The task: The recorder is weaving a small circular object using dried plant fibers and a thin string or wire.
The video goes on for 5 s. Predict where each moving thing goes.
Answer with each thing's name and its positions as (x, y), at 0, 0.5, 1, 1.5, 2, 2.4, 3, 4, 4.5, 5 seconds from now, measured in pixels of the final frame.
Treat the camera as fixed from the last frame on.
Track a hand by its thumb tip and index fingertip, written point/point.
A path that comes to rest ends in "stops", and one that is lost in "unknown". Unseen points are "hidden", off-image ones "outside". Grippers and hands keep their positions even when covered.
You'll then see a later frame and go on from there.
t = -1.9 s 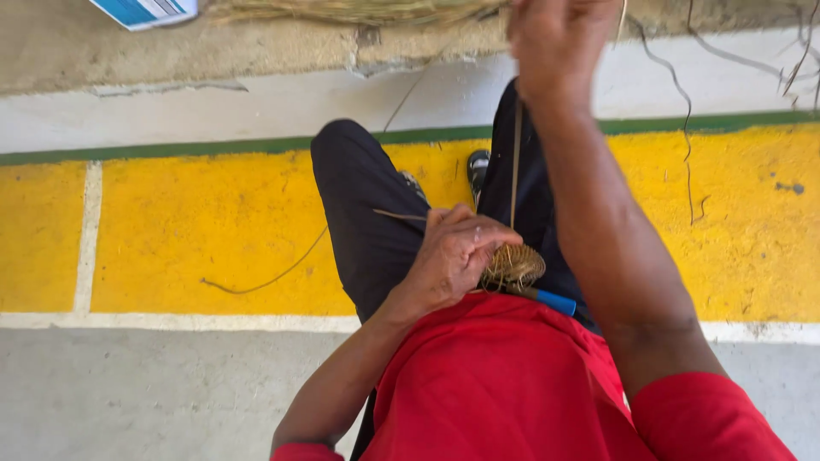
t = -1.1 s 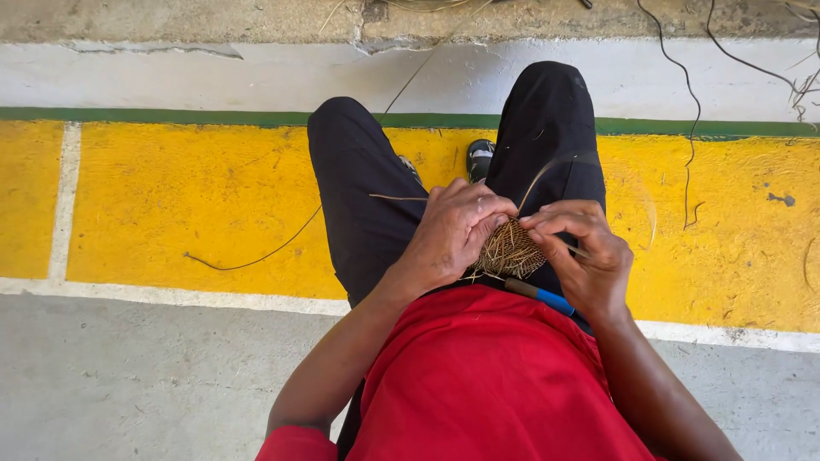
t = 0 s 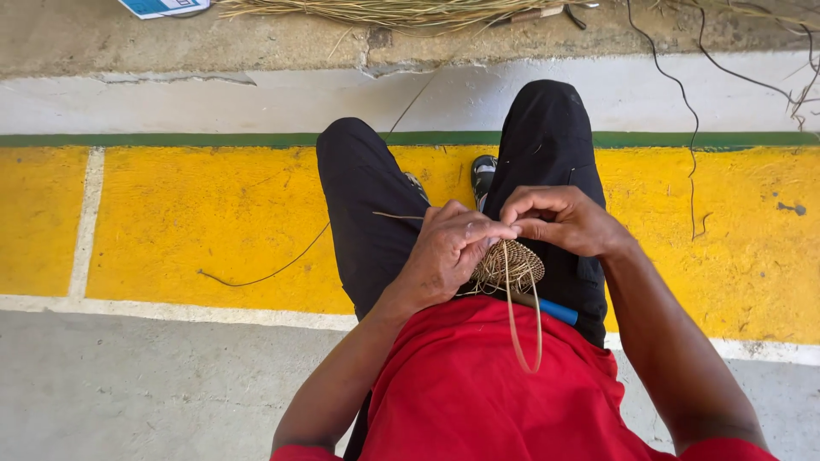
thin pale weaving strand: (528, 369) (535, 203) (514, 190) (517, 255) (519, 314) (552, 288) (561, 276) (567, 281) (543, 256) (565, 285)
left hand: (497, 239)/(514, 230) (497, 233)/(513, 228) (504, 243)/(520, 238) (505, 252)/(523, 237) (485, 238)/(510, 225) (485, 242)/(507, 222) (503, 245)/(498, 231) (508, 245)/(505, 238) (512, 231)/(510, 227) (516, 228)/(537, 213)
right hand: (516, 229)/(506, 223) (537, 147)/(526, 130) (522, 51)/(509, 64) unknown

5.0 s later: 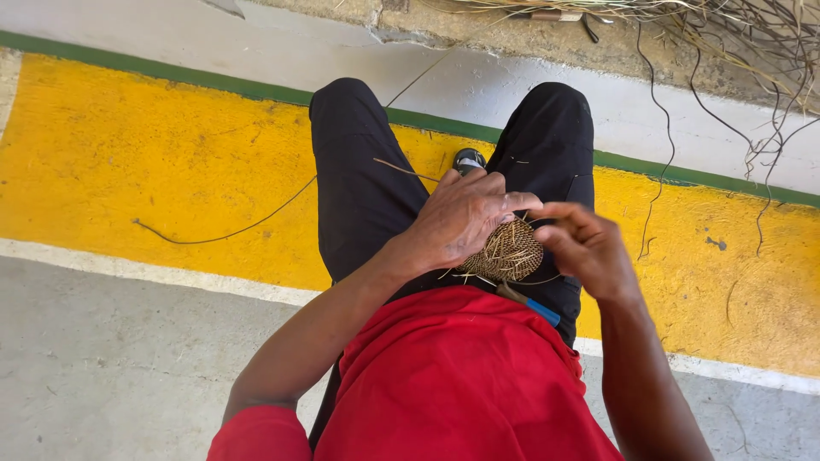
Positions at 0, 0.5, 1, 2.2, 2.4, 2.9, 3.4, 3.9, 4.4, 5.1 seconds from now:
small round woven fiber piece: (504, 250) (496, 247) (492, 252) (486, 236) (494, 247) (501, 248) (509, 251) (507, 239) (488, 231) (486, 243)
thin pale weaving strand: (545, 280) (528, 282) (537, 288) (542, 291) (493, 306) (537, 288) (533, 286) (468, 302) (492, 305) (490, 231)
blue-handled craft tool: (528, 303) (528, 303) (528, 303) (528, 303) (512, 300) (531, 303) (541, 292) (533, 268) (518, 280) (513, 284)
left hand: (511, 217)/(535, 205) (495, 217)/(511, 203) (493, 239)/(494, 216) (484, 234)/(487, 198) (483, 223)/(485, 220) (497, 224)/(497, 219) (506, 240)/(508, 233) (500, 220)/(502, 216) (488, 199)/(493, 195) (497, 209)/(505, 206)
right hand: (551, 221)/(547, 208) (525, 229)/(520, 216) (521, 235)/(510, 221) (539, 243)/(534, 228) (512, 312)/(508, 296) (522, 287)/(525, 286) (521, 291)/(540, 281) (530, 281)/(530, 278) (533, 276)/(528, 271) (512, 259)/(512, 246)

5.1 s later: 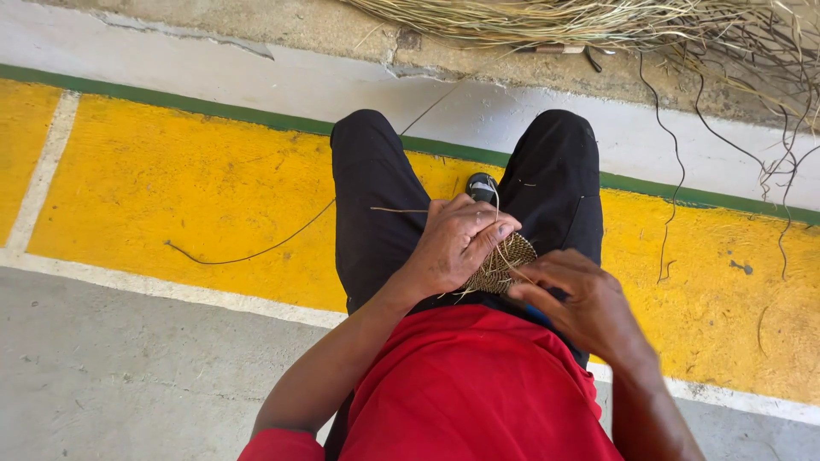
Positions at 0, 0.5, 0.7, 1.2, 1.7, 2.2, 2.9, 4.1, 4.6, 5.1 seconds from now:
small round woven fiber piece: (498, 261) (500, 264) (501, 264) (496, 260) (492, 264) (494, 268) (491, 274) (464, 274) (485, 287) (500, 286)
thin pale weaving strand: (502, 250) (505, 289) (555, 176) (700, 259) (582, 176) (559, 173) (568, 182) (533, 378) (562, 345) (526, 241)
left hand: (508, 228)/(516, 226) (510, 243)/(517, 232) (510, 241)/(518, 217) (495, 232)/(497, 231) (491, 232)/(491, 233) (484, 243)/(493, 240) (492, 258)/(494, 251) (486, 296)/(465, 285) (476, 277)/(481, 269) (494, 274)/(500, 267)
right hand: (524, 278)/(525, 264) (536, 225)/(528, 212) (616, 172)/(618, 174) (523, 254)/(536, 250) (508, 263)/(520, 259) (499, 257)/(511, 253) (496, 271)/(508, 265) (498, 304)/(502, 289) (512, 287)/(506, 276) (552, 211)/(547, 215)

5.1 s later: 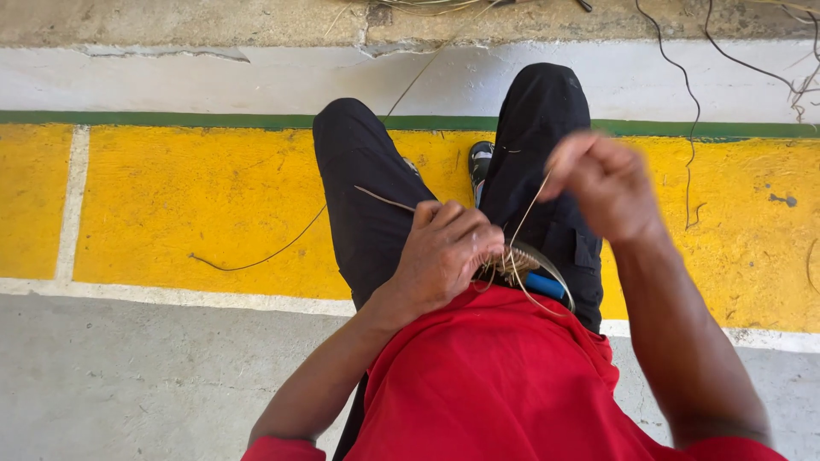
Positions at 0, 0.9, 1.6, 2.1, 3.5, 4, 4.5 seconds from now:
small round woven fiber piece: (502, 262) (495, 246) (511, 245) (518, 251) (498, 242) (497, 242) (503, 258)
thin pale weaving strand: (528, 211) (547, 180) (557, 169) (618, 149) (595, 153) (602, 153) (586, 326)
left hand: (495, 251)/(500, 243) (494, 222)/(496, 216) (497, 226)/(510, 216) (505, 234)/(516, 229) (507, 232)/(507, 211) (508, 233)/(511, 208) (485, 248)/(510, 226)
right hand: (553, 176)/(548, 180) (512, 231)/(516, 223) (606, 79)/(592, 78) outside/(738, 15) (524, 236)/(533, 232) (524, 232)/(533, 227) (522, 245)/(519, 229)

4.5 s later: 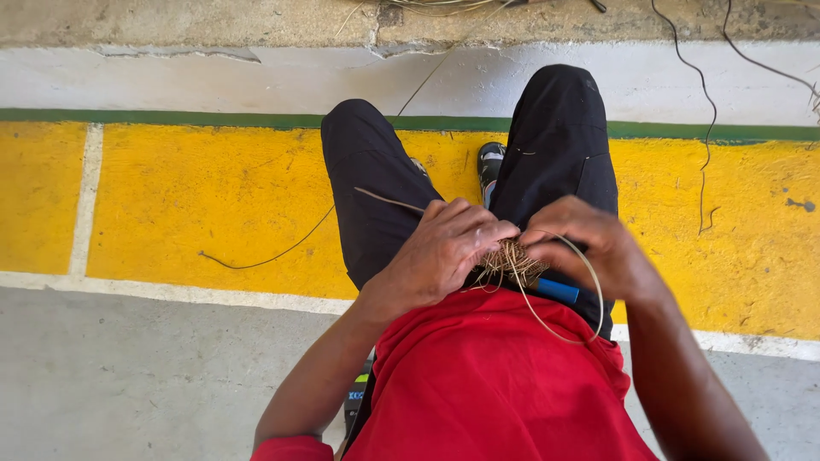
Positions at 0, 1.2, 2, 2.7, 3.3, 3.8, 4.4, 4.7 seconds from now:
thin pale weaving strand: (593, 333) (517, 209) (599, 202) (580, 188) (582, 188) (588, 204) (518, 344) (515, 321)
left hand: (492, 253)/(516, 231) (505, 253)/(508, 241) (500, 231)/(510, 225) (495, 230)/(513, 217) (494, 231)/(513, 218) (493, 231)/(512, 217) (491, 247)/(519, 234) (488, 253)/(520, 245)
right hand: (529, 250)/(526, 234) (532, 141)/(520, 146) outside/(760, 179) (525, 255)/(533, 249) (527, 244)/(538, 236) (522, 239)/(530, 235) (525, 224)/(513, 212) (527, 177)/(525, 175)

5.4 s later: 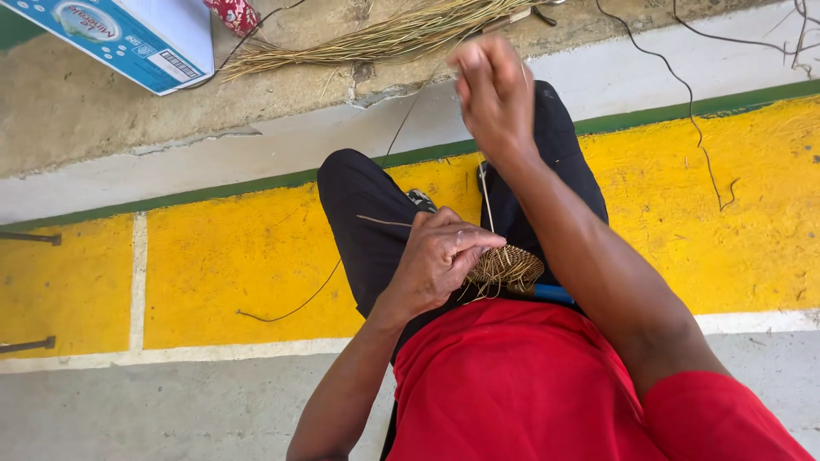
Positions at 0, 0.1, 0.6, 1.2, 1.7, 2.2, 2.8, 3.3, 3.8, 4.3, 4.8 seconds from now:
thin pale weaving strand: (487, 199) (471, 186) (480, 179) (529, 180) (531, 330) (494, 191) (488, 205) (503, 184) (527, 169) stops
left hand: (483, 249)/(500, 241) (479, 244)/(495, 237) (470, 237)/(480, 232) (473, 242)/(486, 231) (475, 257)/(489, 242) (482, 258)/(495, 246) (482, 255)/(494, 245) (477, 240)/(481, 226) (473, 243)/(486, 232) stops
right hand: (465, 55)/(455, 75) (440, 33)/(429, 51) (635, 177)/(629, 163) (504, 249)/(510, 240) (509, 258)/(497, 240) (518, 147)/(518, 148) (467, 99)/(462, 111) (552, 99)/(547, 99) (519, 244)/(520, 235) (513, 243)/(514, 237) (509, 242)/(511, 236)

